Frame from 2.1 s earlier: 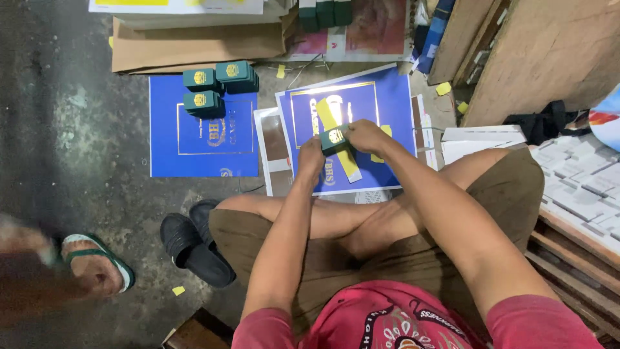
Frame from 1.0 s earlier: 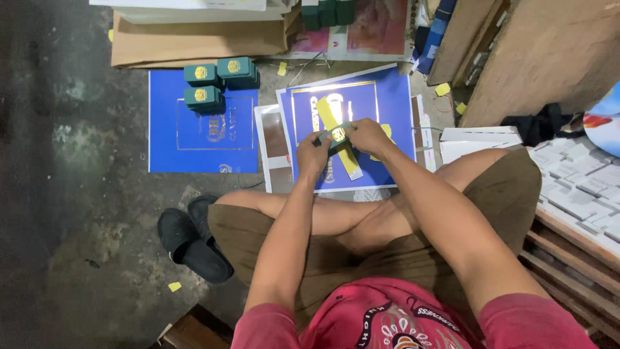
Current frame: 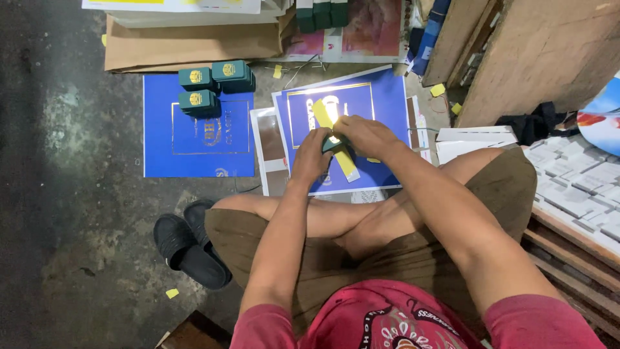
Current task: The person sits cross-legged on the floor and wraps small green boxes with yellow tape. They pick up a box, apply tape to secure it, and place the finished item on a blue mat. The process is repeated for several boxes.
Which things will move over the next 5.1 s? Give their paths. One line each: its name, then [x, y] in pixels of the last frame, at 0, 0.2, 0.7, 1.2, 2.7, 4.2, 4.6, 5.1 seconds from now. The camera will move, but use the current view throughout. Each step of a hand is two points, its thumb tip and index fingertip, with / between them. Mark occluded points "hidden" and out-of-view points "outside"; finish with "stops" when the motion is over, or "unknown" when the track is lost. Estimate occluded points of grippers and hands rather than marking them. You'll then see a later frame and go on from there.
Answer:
yellow and white paper strip: [342, 156] [342, 156] [342, 156] [334, 138] [342, 150] [335, 138] stops
left hand: [332, 155]/[331, 134] [330, 154]/[331, 133] [325, 141]/[322, 135] [327, 143]/[324, 136] [333, 148]/[330, 148] [334, 148]/[334, 149] [339, 154]/[333, 148] [335, 145]/[330, 148]
right hand: [349, 141]/[343, 137] [351, 141]/[344, 136] [348, 145]/[343, 139] [328, 115]/[320, 105] [349, 138]/[342, 142] [340, 140]/[343, 141] [340, 139]/[344, 139] [341, 143]/[342, 135]

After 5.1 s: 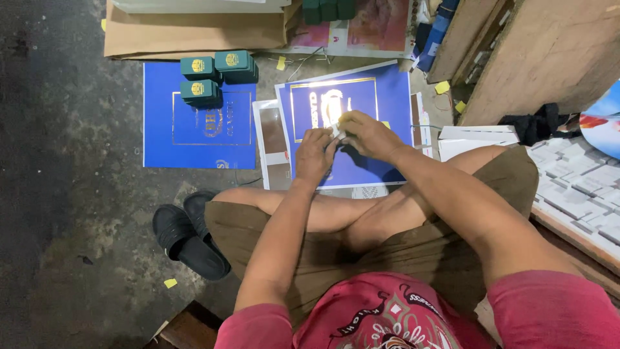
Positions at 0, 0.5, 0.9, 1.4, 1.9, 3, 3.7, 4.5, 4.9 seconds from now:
stack of green cards with gold emblem: [337, 135] [335, 134] [335, 133] [333, 139] [335, 134] outside [356, 1] stops
yellow and white paper strip: [337, 132] [335, 132] [335, 132] [335, 137] [335, 134] outside outside stops
left hand: [338, 142]/[333, 145] [335, 140]/[331, 144] [336, 140]/[323, 129] [331, 133]/[324, 129] [331, 137]/[324, 138] [274, 107]/[269, 100] [278, 119]/[273, 110] [296, 153]/[293, 145] [301, 155]/[299, 148]
right hand: [345, 140]/[346, 132] [342, 135]/[342, 131] [340, 134]/[343, 116] [337, 130]/[337, 124] [336, 142]/[342, 133] outside [470, 125]/[456, 118] [464, 133]/[454, 126] [472, 135]/[464, 129]

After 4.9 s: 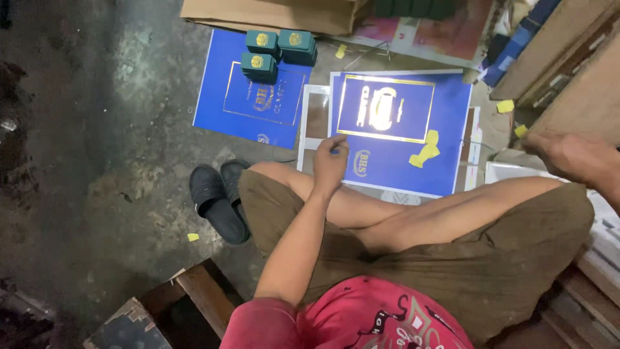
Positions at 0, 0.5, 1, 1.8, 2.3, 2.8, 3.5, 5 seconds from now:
stack of green cards with gold emblem: [296, 46] [296, 46] [296, 46] [296, 46] [278, 44] [283, 45] [278, 50] [378, 111]
yellow and white paper strip: hidden [421, 111] [382, 119] [369, 127] stops
left hand: [346, 146]/[345, 138] [346, 142]/[348, 133] [368, 148]/[377, 136] [285, 73]/[292, 70] [270, 59]/[276, 58] [270, 48]/[277, 48] [263, 54]/[275, 49] [370, 131]/[367, 92]
right hand: [544, 153]/[535, 145] [438, 112]/[425, 108] [389, 166]/[387, 159] [302, 20]/[307, 10] [282, 32]/[286, 37] [285, 41]/[294, 46] [277, 50]/[289, 48] [381, 130]/[381, 89]

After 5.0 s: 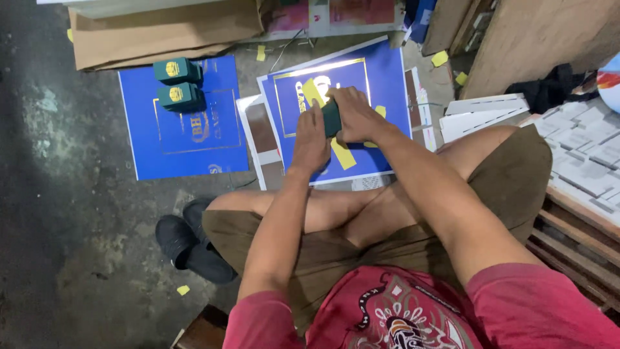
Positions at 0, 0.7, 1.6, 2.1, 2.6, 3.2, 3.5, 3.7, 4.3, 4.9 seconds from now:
stack of green cards with gold emblem: [330, 118] [325, 130] [306, 122] [310, 124] [329, 118] stops
yellow and white paper strip: [334, 142] [334, 142] [336, 129] [329, 126] [331, 136] stops
left hand: [328, 139]/[314, 104] [339, 147]/[321, 116] [313, 138]/[294, 119] [317, 139]/[304, 123] [324, 121]/[308, 119] [312, 116]/[305, 122] [302, 115]/[309, 125] [304, 113]/[311, 125] [304, 117]/[308, 127] [318, 153]/[312, 149]
right hand: [339, 137]/[327, 98] [331, 144]/[310, 108] [351, 153]/[351, 120] [338, 153]/[348, 122] [338, 112]/[341, 109] [342, 116]/[340, 116] [336, 102]/[338, 112] [334, 105]/[335, 113] [334, 105]/[337, 111] [359, 145]/[359, 145]

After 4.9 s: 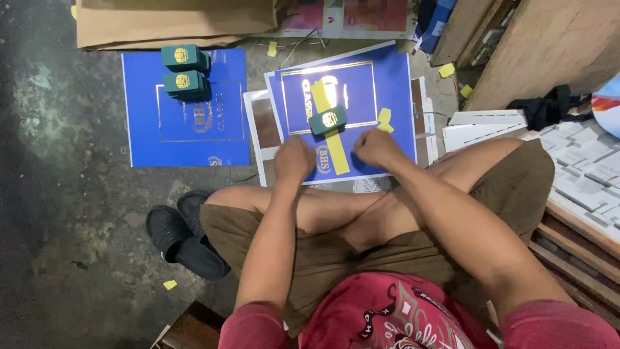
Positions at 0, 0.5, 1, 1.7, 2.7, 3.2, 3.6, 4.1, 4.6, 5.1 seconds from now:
left hand: [317, 153]/[311, 149] [335, 161]/[331, 156] [337, 161]/[334, 149] [332, 145]/[331, 144] [328, 145]/[331, 143] stops
right hand: [358, 149]/[358, 148] [352, 156]/[352, 152] [358, 152]/[351, 144] [340, 139]/[337, 134] [337, 141]/[335, 134] [338, 142]/[335, 135] [338, 142]/[335, 136] [338, 143]/[335, 137] [338, 143]/[336, 137] [339, 143]/[340, 128]

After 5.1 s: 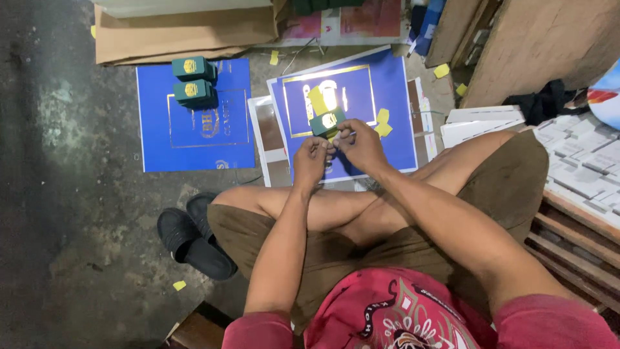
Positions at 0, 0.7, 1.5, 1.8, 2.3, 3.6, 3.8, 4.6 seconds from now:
right hand: [338, 145]/[339, 131] [338, 144]/[338, 131] [336, 147]/[338, 139] [336, 147]/[338, 138] [342, 145]/[340, 130] [341, 149]/[340, 140] [342, 147]/[341, 143] [345, 150]/[341, 150]

